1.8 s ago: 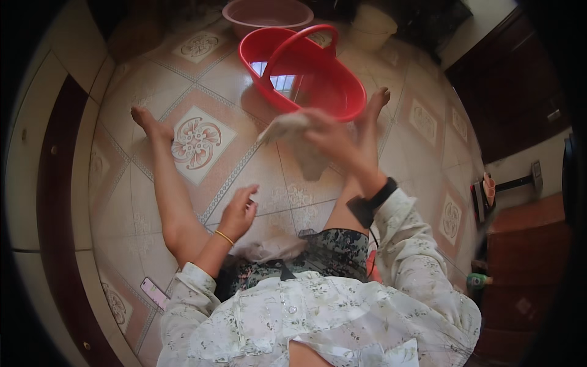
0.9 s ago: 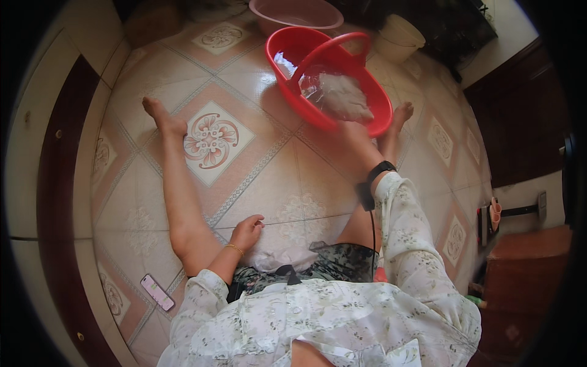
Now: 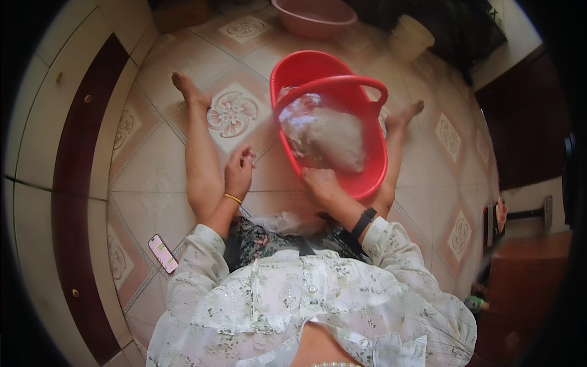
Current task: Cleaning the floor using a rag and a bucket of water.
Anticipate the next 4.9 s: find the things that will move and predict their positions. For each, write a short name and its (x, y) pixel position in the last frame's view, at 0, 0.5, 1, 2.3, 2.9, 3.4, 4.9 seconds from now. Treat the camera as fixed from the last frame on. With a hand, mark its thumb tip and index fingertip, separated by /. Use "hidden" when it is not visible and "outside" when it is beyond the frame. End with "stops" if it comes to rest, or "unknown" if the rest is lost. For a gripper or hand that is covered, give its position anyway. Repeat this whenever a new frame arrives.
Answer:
red plastic bucket: (328, 124) (324, 145) (318, 149) stops
off-white rag: (333, 138) (335, 161) (323, 161) (318, 174) (315, 169) (306, 177) (305, 177)
left hand: (249, 158)/(250, 149) (325, 150)/(329, 144) (318, 142)/(315, 134) (309, 171)/(310, 169) (311, 156)/(308, 155) (298, 153)/(301, 156) (304, 153)/(303, 154)
right hand: (309, 181)/(309, 179) (283, 219)/(287, 214) (339, 168)/(337, 158) (331, 168)/(331, 159) (336, 162)/(335, 157) (321, 171)/(322, 166) (316, 177)/(325, 165)

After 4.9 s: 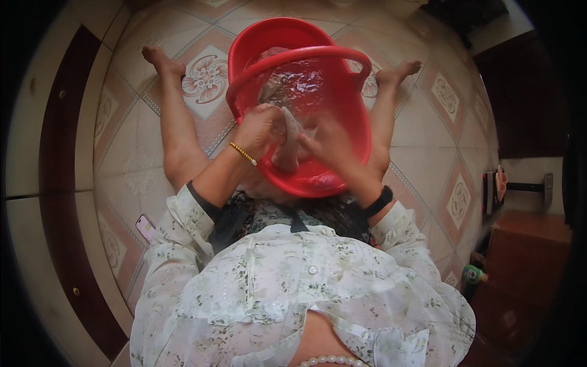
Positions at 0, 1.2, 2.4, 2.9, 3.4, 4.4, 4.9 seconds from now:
off-white rag: (288, 138) (328, 103) (301, 118) (300, 123) (305, 119) (370, 52) (304, 134)
left hand: (284, 111)/(283, 112) (284, 133)/(283, 125) (279, 106)/(284, 98) (274, 141)/(270, 130) (311, 123)/(307, 104) outside (302, 152)/(305, 119)
right hand: (300, 137)/(310, 123) (368, 54)/(368, 48) (327, 102)/(323, 102) (318, 154)/(312, 140) (316, 131)/(309, 96) (422, 20)/outside (312, 146)/(311, 131)

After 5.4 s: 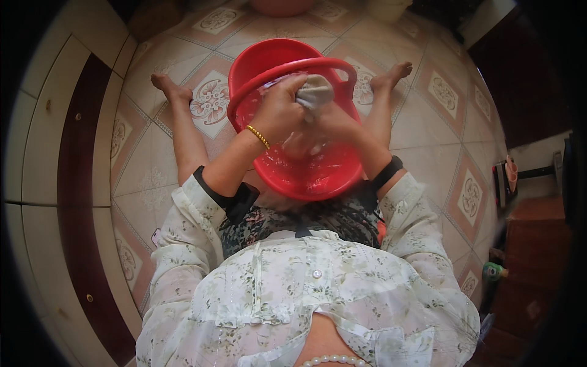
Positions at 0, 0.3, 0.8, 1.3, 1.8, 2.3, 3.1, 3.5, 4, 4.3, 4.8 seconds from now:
off-white rag: (313, 99) (298, 58) (287, 63) (318, 98) (299, 89) (298, 107) (339, 80) (335, 81) (296, 118) (305, 121) (300, 149)
left hand: (305, 106)/(320, 83) (285, 48)/(295, 21) (268, 43)/(274, 15) (290, 142)/(290, 119) (302, 121)/(293, 105) (284, 123)/(284, 119) (315, 68)/(334, 49) (311, 78)/(329, 60) (263, 136)/(268, 118) (289, 128)/(295, 132) (295, 127)/(302, 127)
right hand: (298, 132)/(291, 112) (295, 126)/(292, 122) (319, 122)/(308, 117) (331, 66)/(319, 62) (307, 87)/(295, 73) (320, 114)/(310, 101) (301, 137)/(296, 117) (295, 145)/(294, 112) (311, 113)/(310, 99) (319, 111)/(305, 99) (312, 154)/(296, 130)

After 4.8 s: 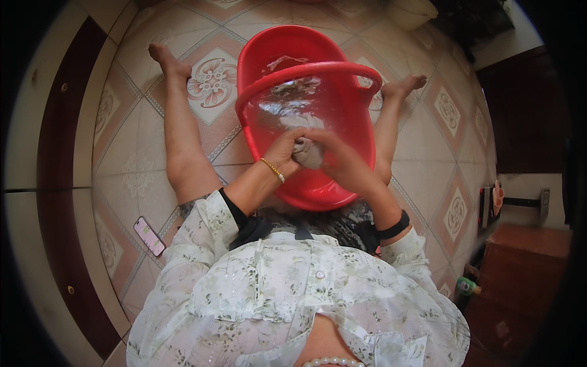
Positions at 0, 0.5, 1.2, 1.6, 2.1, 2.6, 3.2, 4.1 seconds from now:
off-white rag: (308, 152) (324, 132) (318, 149) (315, 159) (325, 140) (321, 146) (318, 163) (346, 152)
left hand: (305, 127)/(311, 127) (312, 120)/(332, 113) (330, 142)/(331, 147) (327, 152)/(324, 149) (324, 126)/(348, 138) (320, 127)/(338, 137) (335, 147)/(333, 143) (341, 137)/(360, 151)
right hand: (322, 162)/(311, 135) (354, 117)/(329, 113) (313, 120)/(313, 112) (308, 128)/(310, 115) (365, 99)/(333, 91) (334, 96)/(321, 103) (305, 121)/(300, 122) (378, 133)/(348, 137)

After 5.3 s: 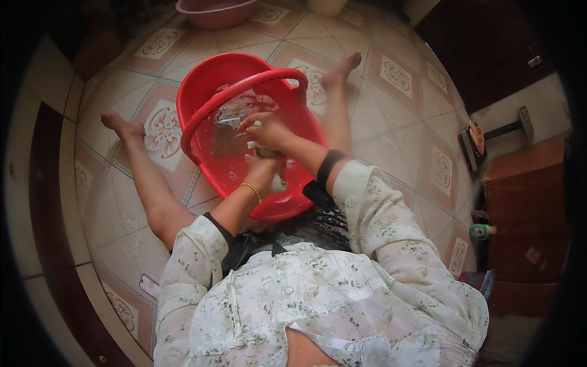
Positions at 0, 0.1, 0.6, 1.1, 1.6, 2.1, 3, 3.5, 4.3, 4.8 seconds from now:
off-white rag: (271, 165) (270, 164) (265, 167) (263, 150) (275, 157) (279, 169) (277, 159) (266, 137) (336, 163) (326, 176)
left hand: (282, 155)/(280, 155) (281, 152)/(277, 153) (271, 143)/(268, 147) (275, 152)/(268, 145) (264, 153)/(298, 157) (289, 167)/(291, 164) (289, 166)/(280, 159) (268, 156)/(260, 139) (218, 107)/(210, 85) (211, 109)/(211, 102)
right hand: (246, 132)/(240, 131) (246, 130)/(240, 129) (243, 130)/(240, 129) (249, 121)/(247, 120) (310, 103)/(272, 104) (266, 120)/(262, 121) (270, 123)/(268, 122) (272, 143)/(272, 134) (351, 145)/(340, 141) (328, 157)/(318, 161)

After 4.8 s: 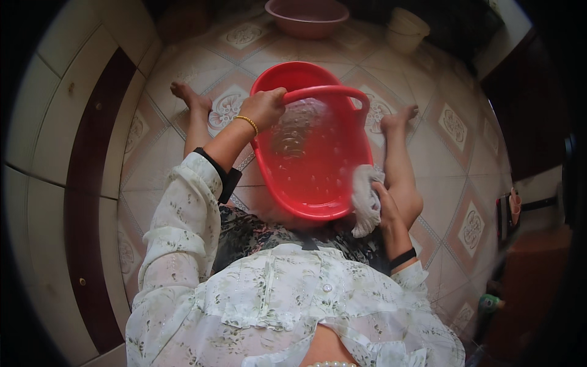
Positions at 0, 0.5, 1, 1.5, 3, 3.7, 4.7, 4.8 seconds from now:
red plastic bucket: (312, 142) (297, 138) (277, 135) (259, 137) (243, 126) stops
off-white rag: (366, 198) (344, 198) (333, 193) (323, 190) (363, 179) (373, 171) (401, 180) (402, 186)
left hand: (282, 106)/(284, 100) (263, 103)/(268, 94) (223, 106)/(229, 96) (196, 114)/(195, 100) (338, 207)/(334, 192) (361, 180)/(366, 172) (358, 158)/(372, 153) (372, 164)/(384, 162)
right hand: (373, 182)/(363, 183) (351, 182)/(342, 183) (338, 174)/(331, 182) (329, 176)/(323, 179) (389, 193)/(387, 187) (384, 200)/(381, 194) (443, 183)/(439, 177) (442, 184)/(438, 175)

